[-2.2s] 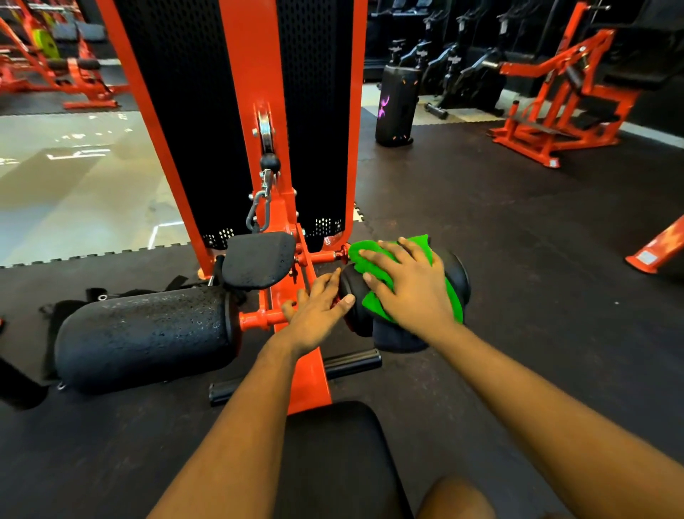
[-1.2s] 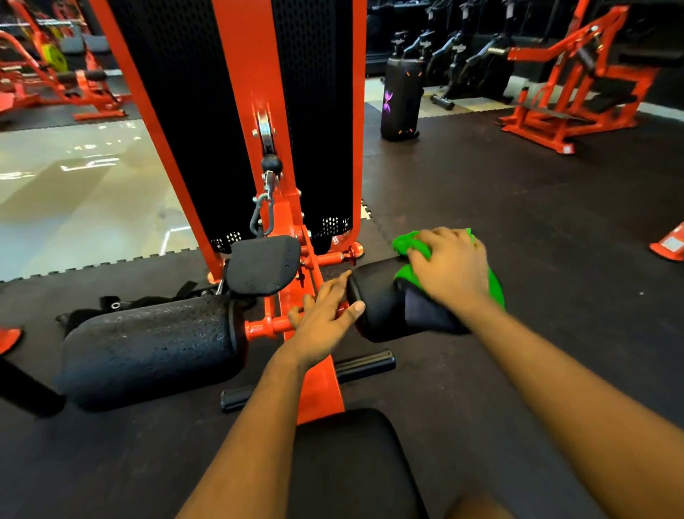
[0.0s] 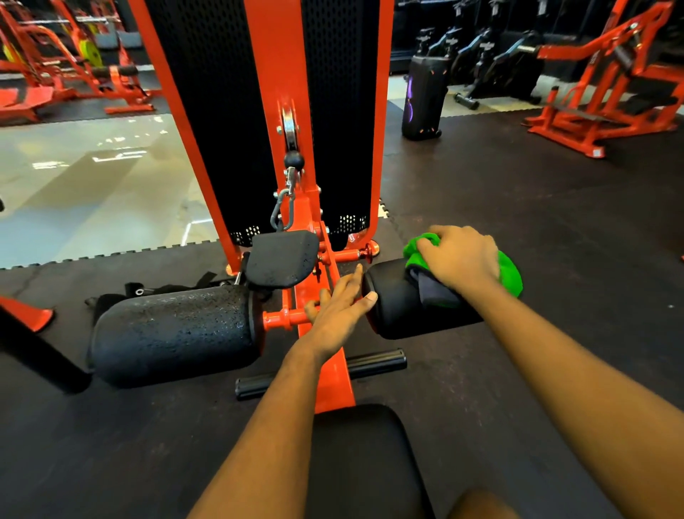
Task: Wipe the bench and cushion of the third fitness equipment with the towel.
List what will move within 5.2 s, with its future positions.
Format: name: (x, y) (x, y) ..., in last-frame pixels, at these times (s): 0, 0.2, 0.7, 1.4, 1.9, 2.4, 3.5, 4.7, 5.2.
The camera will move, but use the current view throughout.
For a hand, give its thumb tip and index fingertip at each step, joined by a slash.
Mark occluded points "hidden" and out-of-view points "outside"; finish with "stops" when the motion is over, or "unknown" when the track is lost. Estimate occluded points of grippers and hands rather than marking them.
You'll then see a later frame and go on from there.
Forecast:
green and dark gray towel: (457, 272) (467, 290) (432, 281) (415, 281) (463, 276) (427, 296) (453, 266) (445, 267) (467, 284)
left hand: (377, 295)/(363, 264) (381, 308)/(366, 265) (386, 312)/(367, 267) (383, 316)/(369, 265) (384, 315)/(368, 266) (381, 317)/(366, 267) (373, 293)/(364, 269) (383, 311)/(368, 269) (382, 311)/(366, 267)
right hand: (427, 244)/(433, 246) (436, 271)/(438, 254) (384, 255)/(386, 249) (368, 257)/(371, 253) (433, 244)/(440, 243) (397, 291)/(393, 268) (423, 239)/(429, 238) (415, 238)/(419, 240) (446, 247)/(447, 243)

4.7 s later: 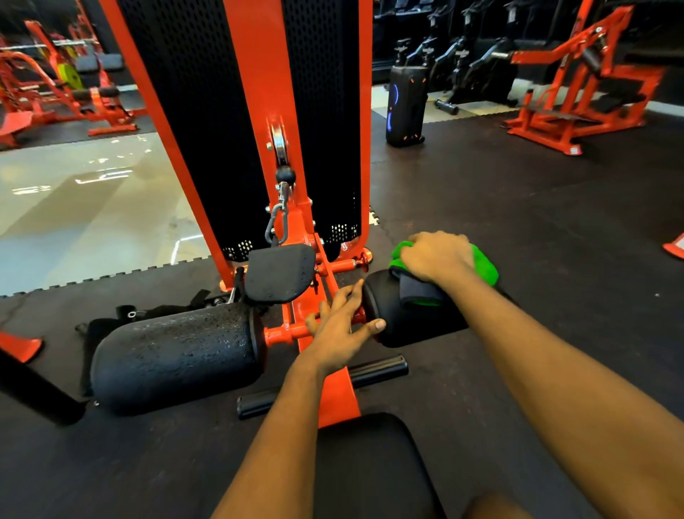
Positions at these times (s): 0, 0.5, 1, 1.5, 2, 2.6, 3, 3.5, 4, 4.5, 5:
green and dark gray towel: (440, 272) (463, 287) (452, 293) (418, 290) (419, 278) (445, 271) (457, 294) (424, 297) (427, 287) (457, 302) (328, 352)
left hand: (384, 319)/(366, 279) (382, 320)/(364, 277) (386, 322)/(363, 277) (381, 328)/(367, 277) (384, 331)/(367, 279) (388, 334)/(365, 276) (386, 326)/(363, 274) (387, 332)/(364, 275) (385, 335)/(363, 277) (379, 339)/(358, 281) (163, 318)/(183, 306)
right hand: (410, 246)/(413, 247) (441, 252)/(440, 248) (433, 282)/(427, 263) (385, 273)/(385, 266) (391, 252)/(396, 253) (421, 247)/(421, 244) (447, 308)/(440, 278) (397, 293)/(392, 273) (397, 266)/(396, 260) (438, 289)/(432, 269) (330, 320)/(318, 295)

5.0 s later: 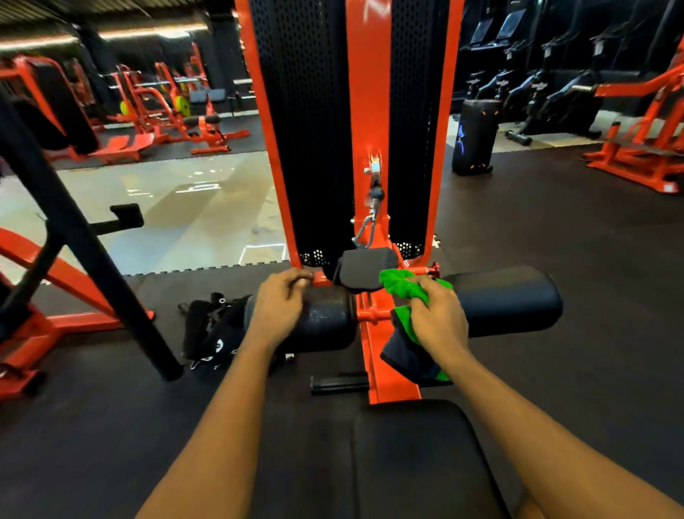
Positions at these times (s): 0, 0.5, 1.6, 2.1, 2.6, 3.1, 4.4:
green and dark gray towel: (414, 326) (330, 318) (328, 298) (326, 321) (323, 320) (293, 318) (274, 327)
left hand: (301, 284)/(313, 279) (256, 296)/(269, 291) (253, 299)/(268, 294) (253, 300)/(269, 294) (257, 296)/(270, 290) (267, 272)/(266, 265) (300, 282)/(285, 286)
right hand: (418, 302)/(409, 283) (302, 308)/(307, 286) (298, 274)/(308, 279) (298, 308)/(304, 289) (301, 303)/(299, 290) (298, 277)/(302, 276) (337, 283)/(338, 292)

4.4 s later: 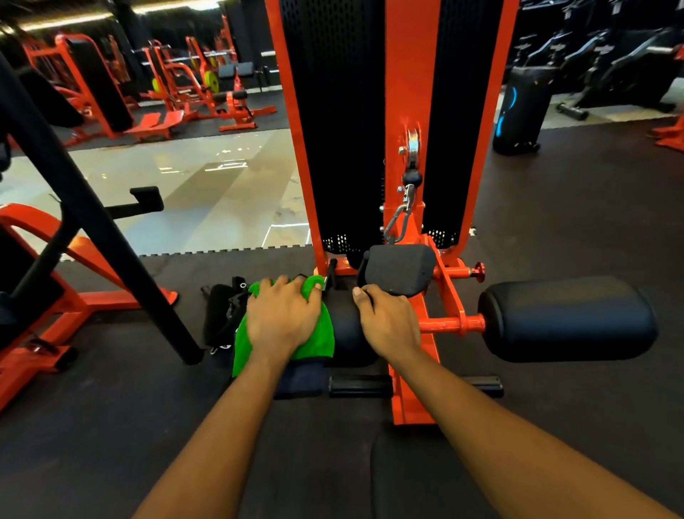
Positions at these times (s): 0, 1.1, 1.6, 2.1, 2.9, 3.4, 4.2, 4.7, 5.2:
green and dark gray towel: (284, 336) (278, 318) (287, 331) (263, 322) (265, 332) (271, 341) (271, 328) (303, 326) (308, 337)
left hand: (315, 285)/(299, 287) (315, 277)/(302, 283) (303, 289)/(293, 284) (247, 271)/(250, 276) (251, 294)/(248, 281) (307, 307)/(298, 289) (316, 286)/(308, 283) (342, 289)/(333, 281) (352, 324)/(344, 296)
right hand: (360, 288)/(361, 296) (366, 292)/(363, 297) (365, 294)/(363, 297) (359, 311)/(362, 290) (355, 359)/(357, 293) stops

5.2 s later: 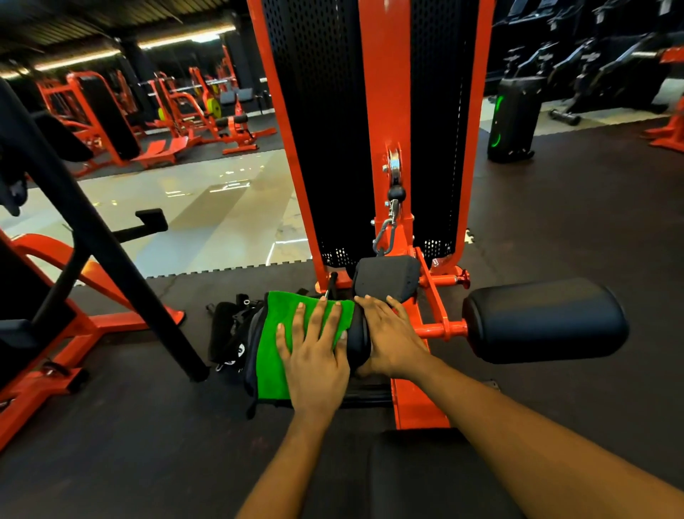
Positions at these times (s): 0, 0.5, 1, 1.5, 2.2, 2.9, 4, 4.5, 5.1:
green and dark gray towel: (299, 347) (321, 355) (274, 327) (271, 342) (269, 340) (267, 335) (301, 334) (282, 337) (272, 347)
left hand: (340, 333)/(333, 306) (362, 340)/(351, 309) (309, 287)/(303, 288) (297, 305)/(288, 300) (286, 308)/(279, 300) (304, 300)/(300, 293) (341, 301)/(333, 297) (316, 315)/(312, 304) (301, 324)/(291, 308)
right hand: (348, 368)/(356, 295) (355, 342)/(358, 305) (349, 375)/(363, 299) stops

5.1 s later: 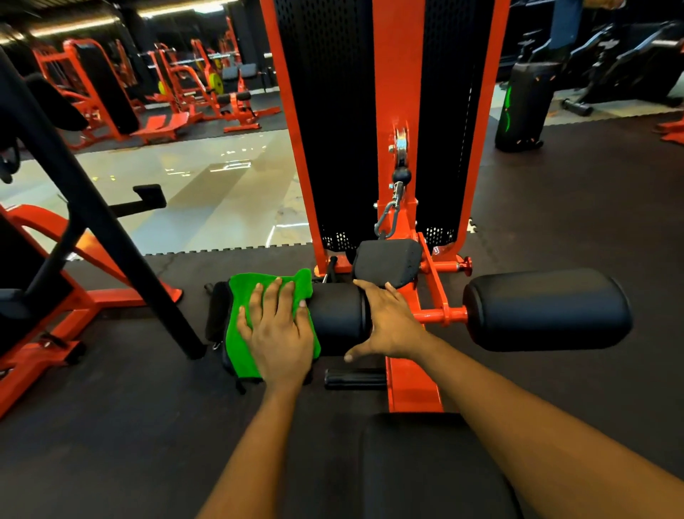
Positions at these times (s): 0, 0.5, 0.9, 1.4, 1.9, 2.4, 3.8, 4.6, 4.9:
green and dark gray towel: (269, 325) (258, 307) (261, 321) (276, 320) (295, 318) (305, 317) (298, 311) (262, 311) (264, 319)
left hand: (300, 303)/(290, 287) (295, 270)/(292, 269) (295, 296)/(288, 285) (313, 305)/(304, 288) (336, 306)/(330, 285) (350, 303)/(342, 282) (341, 304)/(343, 286) (286, 275)/(283, 274) (292, 294)/(285, 282)

